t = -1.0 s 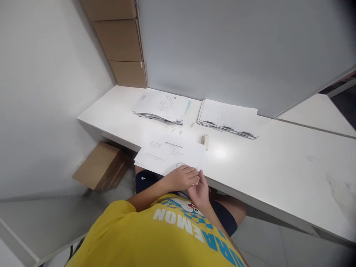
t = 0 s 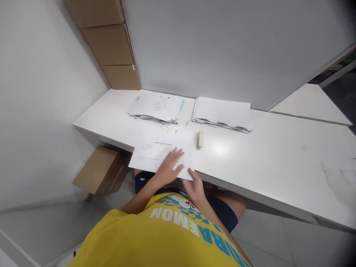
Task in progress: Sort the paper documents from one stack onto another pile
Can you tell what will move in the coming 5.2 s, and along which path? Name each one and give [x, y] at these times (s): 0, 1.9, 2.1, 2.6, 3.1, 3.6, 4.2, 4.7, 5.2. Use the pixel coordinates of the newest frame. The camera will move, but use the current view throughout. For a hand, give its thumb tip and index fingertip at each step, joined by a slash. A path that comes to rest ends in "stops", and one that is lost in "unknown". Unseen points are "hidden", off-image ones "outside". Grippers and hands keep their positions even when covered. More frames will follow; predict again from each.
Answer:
white document with oval red stamp: [163, 156] [171, 145] [172, 141] [171, 157] [202, 171] [225, 176] [230, 169] [230, 168] hidden
left hand: [181, 164]/[182, 153] [142, 128]/[143, 133] [141, 131]/[140, 133] [146, 138]/[144, 133] [171, 143]/[172, 141] [192, 145]/[195, 137] [211, 137]/[213, 136] [206, 137]/[210, 136] [197, 127]/[202, 126]

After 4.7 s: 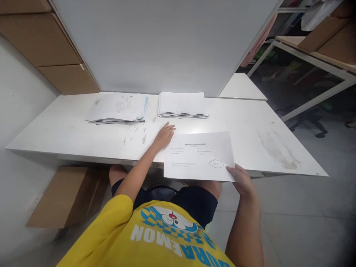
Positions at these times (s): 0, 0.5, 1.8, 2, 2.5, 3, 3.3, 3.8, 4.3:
white document with oval red stamp: [199, 156] hidden [181, 107] stops
left hand: [173, 132]/[177, 131] [163, 125]/[168, 123] [146, 121]/[145, 113] [135, 121]/[128, 113] [132, 121]/[130, 116] [130, 122]/[133, 118] [131, 122]/[133, 118] [133, 123]/[133, 118] [130, 120]/[133, 119]

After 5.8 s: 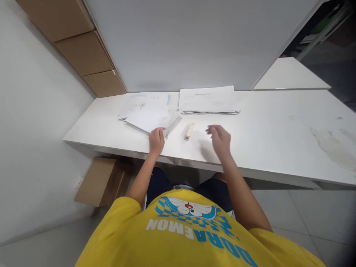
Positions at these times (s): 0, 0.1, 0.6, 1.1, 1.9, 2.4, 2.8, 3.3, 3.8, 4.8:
white document with round logo and QR code: [153, 119] [156, 122] [167, 146] [189, 140] [202, 145] [205, 140] [212, 161] [215, 162] [213, 159] [215, 157]
left hand: [161, 130]/[165, 130] [163, 138]/[167, 137] [163, 165]/[164, 160] [155, 131]/[154, 126] [168, 135]/[165, 129] [170, 134]/[169, 135] [176, 138]/[176, 131] [180, 143]/[182, 132] [191, 127]/[194, 121] [194, 128]/[195, 125]
right hand: [209, 131]/[203, 131] [189, 145]/[185, 144] [181, 160]/[181, 158] [219, 152]/[215, 148] [232, 157]/[235, 154] [237, 154]/[235, 152] [249, 172]/[247, 164] [254, 176]/[255, 166] [254, 170]/[253, 160] [256, 166]/[256, 158]

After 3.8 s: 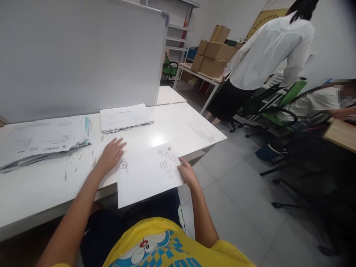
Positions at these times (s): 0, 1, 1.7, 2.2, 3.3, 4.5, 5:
white document with round logo and QR code: [149, 174] [149, 172] [145, 131] [128, 120] [124, 117] [128, 122] [128, 122]
right hand: [178, 167]/[175, 159] [178, 163]/[176, 157] [168, 130]/[165, 126] [153, 121]/[152, 115] [140, 127]/[144, 118] [146, 120]/[146, 117] [150, 148]/[149, 144]

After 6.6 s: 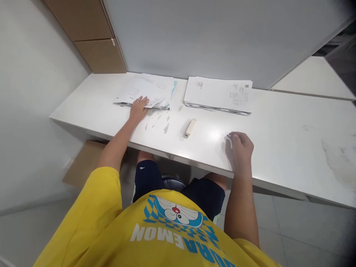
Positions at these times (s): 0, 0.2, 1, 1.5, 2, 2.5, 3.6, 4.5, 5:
white document with bank letterhead: [145, 90] [145, 90] [170, 150] [152, 135] [143, 139] [162, 118] [173, 132] [202, 166] [213, 167]
left hand: [149, 107]/[150, 100] [146, 105]/[149, 102] [171, 170]/[179, 166] [152, 156]/[166, 149] [154, 166]/[162, 156] [126, 118]/[122, 108] [124, 123]/[136, 123] [168, 145]/[164, 136] [185, 130]/[189, 122]
right hand: [235, 137]/[230, 135] [236, 135]/[230, 134] [207, 155]/[189, 149] [178, 157]/[178, 149] [166, 153]/[165, 147] [191, 145]/[186, 143] [209, 148]/[205, 147] [236, 183]/[233, 178] [245, 186]/[242, 180]

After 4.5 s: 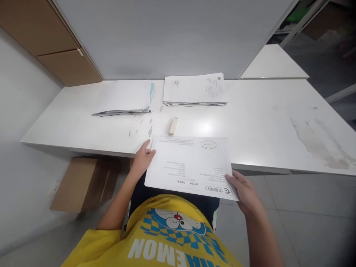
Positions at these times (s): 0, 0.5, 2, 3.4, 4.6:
white document with bank letterhead: [190, 165] [202, 163] [194, 86] [195, 91] [195, 91]
left hand: [154, 150]/[150, 141] [168, 132]/[171, 124] [169, 119]/[174, 117] [142, 111]/[138, 104] [140, 110]/[135, 100]
right hand: [224, 175]/[222, 170] [233, 176]/[231, 170] [215, 95]/[215, 92] [226, 121]/[227, 116] [223, 121]/[222, 120]

